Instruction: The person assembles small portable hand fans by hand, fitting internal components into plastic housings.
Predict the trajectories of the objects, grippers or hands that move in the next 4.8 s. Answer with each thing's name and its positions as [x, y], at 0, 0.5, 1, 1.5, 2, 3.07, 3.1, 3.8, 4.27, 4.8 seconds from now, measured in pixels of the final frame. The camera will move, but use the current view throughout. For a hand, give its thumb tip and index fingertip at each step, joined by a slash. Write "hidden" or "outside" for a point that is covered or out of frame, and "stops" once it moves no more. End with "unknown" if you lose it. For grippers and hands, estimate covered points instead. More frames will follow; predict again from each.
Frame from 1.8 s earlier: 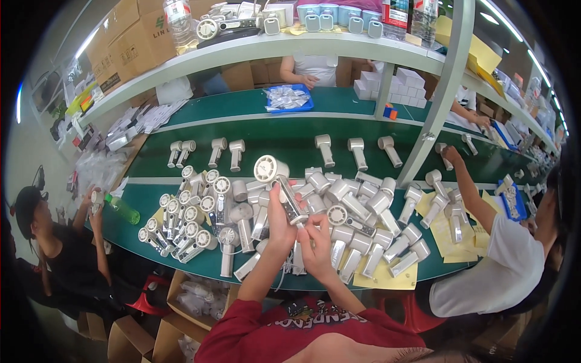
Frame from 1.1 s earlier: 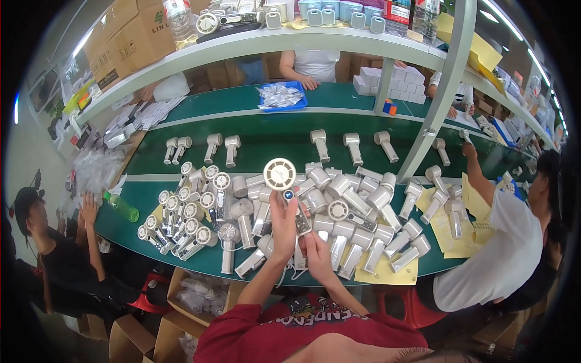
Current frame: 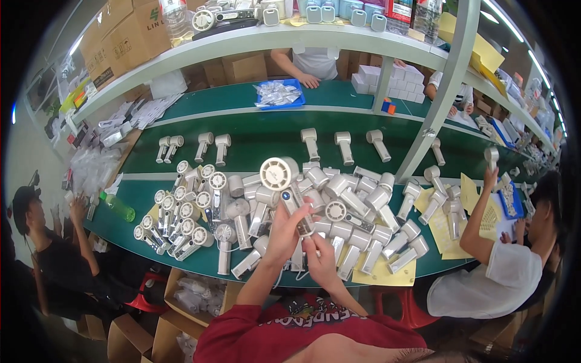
white handheld fan: [286, 192] [266, 181] [282, 196] [291, 210] [296, 206] [241, 146] stops
white handheld fan: [310, 142] [310, 142] [310, 142] [310, 142] [310, 142] [288, 141] [281, 141] [295, 194] [271, 196] [269, 198]
white charging cable: [300, 265] [299, 261] [293, 253] [287, 257] [290, 258] [368, 257] [367, 256] [297, 261] [291, 264] [292, 265]
left hand: [304, 207]/[299, 188] [256, 181]/[267, 176] [269, 196]/[294, 198] [275, 205]/[298, 212] [286, 209]/[303, 211] [289, 143]/[276, 140] [285, 144]/[273, 141] [287, 184]/[300, 185] [277, 192]/[287, 192] [284, 200]/[286, 197]
right hand: [307, 241]/[306, 248] [325, 222]/[323, 233] [331, 205]/[323, 206] [312, 206]/[311, 187] [311, 200]/[316, 192] [377, 251]/[369, 252] [377, 249]/[367, 251] [299, 241]/[304, 246] [295, 245]/[298, 248] [297, 244]/[295, 247]

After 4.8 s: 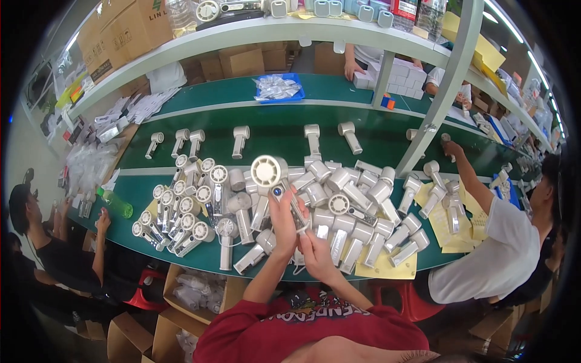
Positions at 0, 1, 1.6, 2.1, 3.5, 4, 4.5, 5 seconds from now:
white handheld fan: [278, 189] [306, 183] [270, 162] [265, 140] [255, 137] stops
white handheld fan: [312, 137] [312, 137] [312, 137] [312, 137] [305, 149] [288, 158] [291, 169] [298, 167]
white charging cable: [297, 258] [303, 261] [308, 257] [320, 259] [296, 238] [293, 245] [299, 251] [302, 251]
left hand: [288, 192]/[290, 189] [311, 201]/[312, 182] [257, 163]/[271, 161] [266, 141]/[272, 146] [311, 151]/[316, 154] [305, 167]/[303, 164] [295, 181]/[302, 174] [306, 185]/[305, 168]
right hand: [301, 237]/[299, 240] [311, 239]/[311, 248] [331, 224]/[332, 236] [353, 231]/[352, 243] [312, 202]/[317, 211] [308, 213]/[308, 217] [311, 221]/[310, 228] [314, 220]/[314, 228]

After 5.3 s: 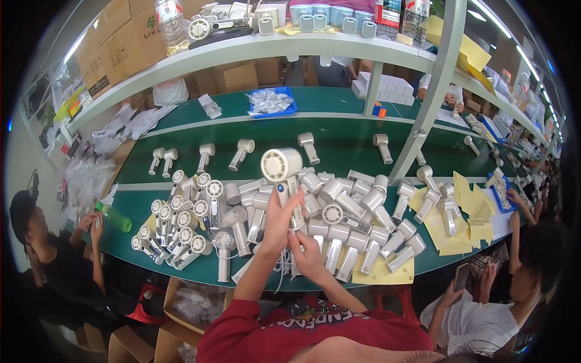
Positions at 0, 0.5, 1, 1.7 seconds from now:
white handheld fan: [286, 185] [247, 158] [270, 179] [261, 159]
white charging cable: [289, 260] [286, 277] [301, 270] [313, 261]
left hand: [299, 193]/[299, 188] [247, 151]/[254, 155] [262, 175]/[281, 179] [260, 153]/[265, 154]
right hand: [290, 237]/[292, 242] [290, 258]/[296, 264] [320, 230]/[320, 243] [342, 224]/[339, 239]

